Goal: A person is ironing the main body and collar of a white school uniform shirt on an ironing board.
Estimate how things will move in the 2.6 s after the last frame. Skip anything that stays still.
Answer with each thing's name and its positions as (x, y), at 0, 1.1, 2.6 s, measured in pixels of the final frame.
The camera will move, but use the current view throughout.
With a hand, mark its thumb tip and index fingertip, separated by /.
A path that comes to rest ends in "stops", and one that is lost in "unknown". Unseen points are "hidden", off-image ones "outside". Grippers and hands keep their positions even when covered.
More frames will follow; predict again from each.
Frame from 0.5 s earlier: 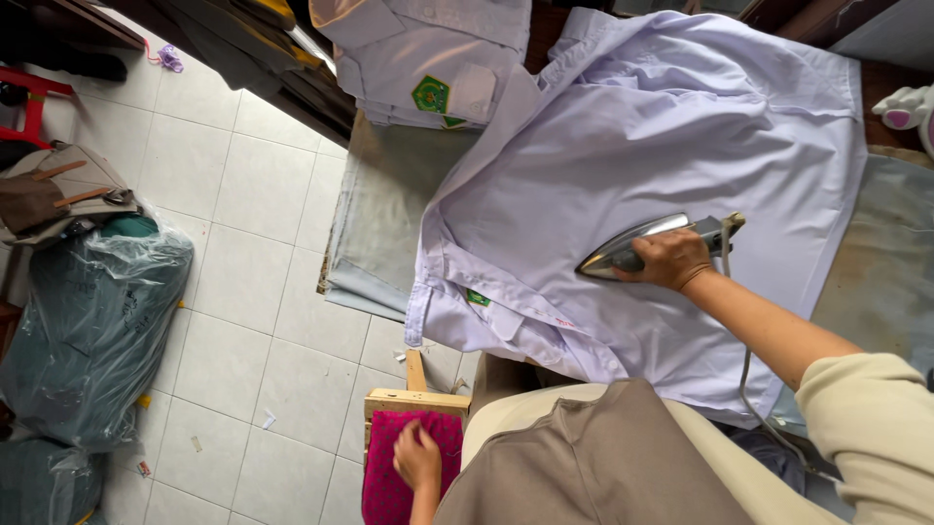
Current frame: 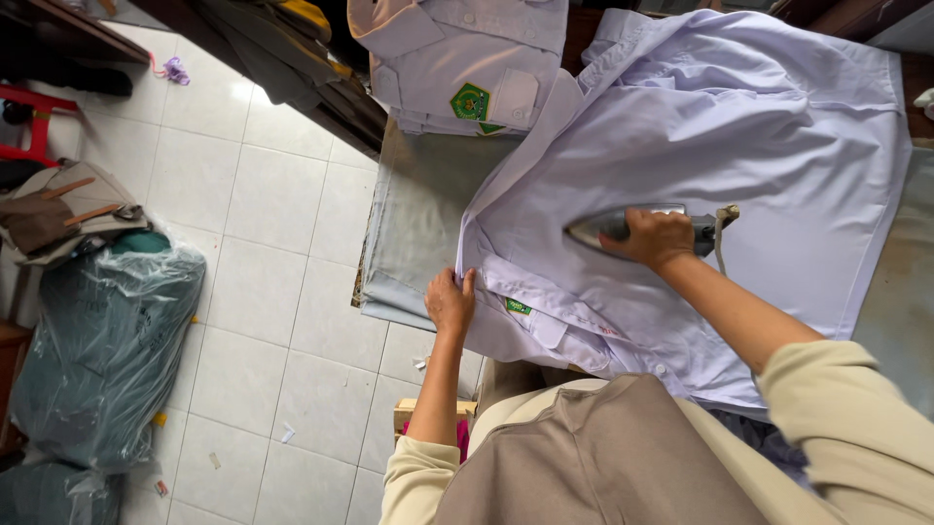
clothes iron: (642, 233) (772, 307) (595, 306)
unbuttoned white school uniform shirt: (693, 197) (675, 211) (687, 224)
left hand: (475, 278)/(458, 284) (458, 255)/(458, 254) (452, 247)/(450, 243)
right hand: (599, 250)/(639, 234) (742, 291)/(790, 306) (542, 321)/(571, 318)

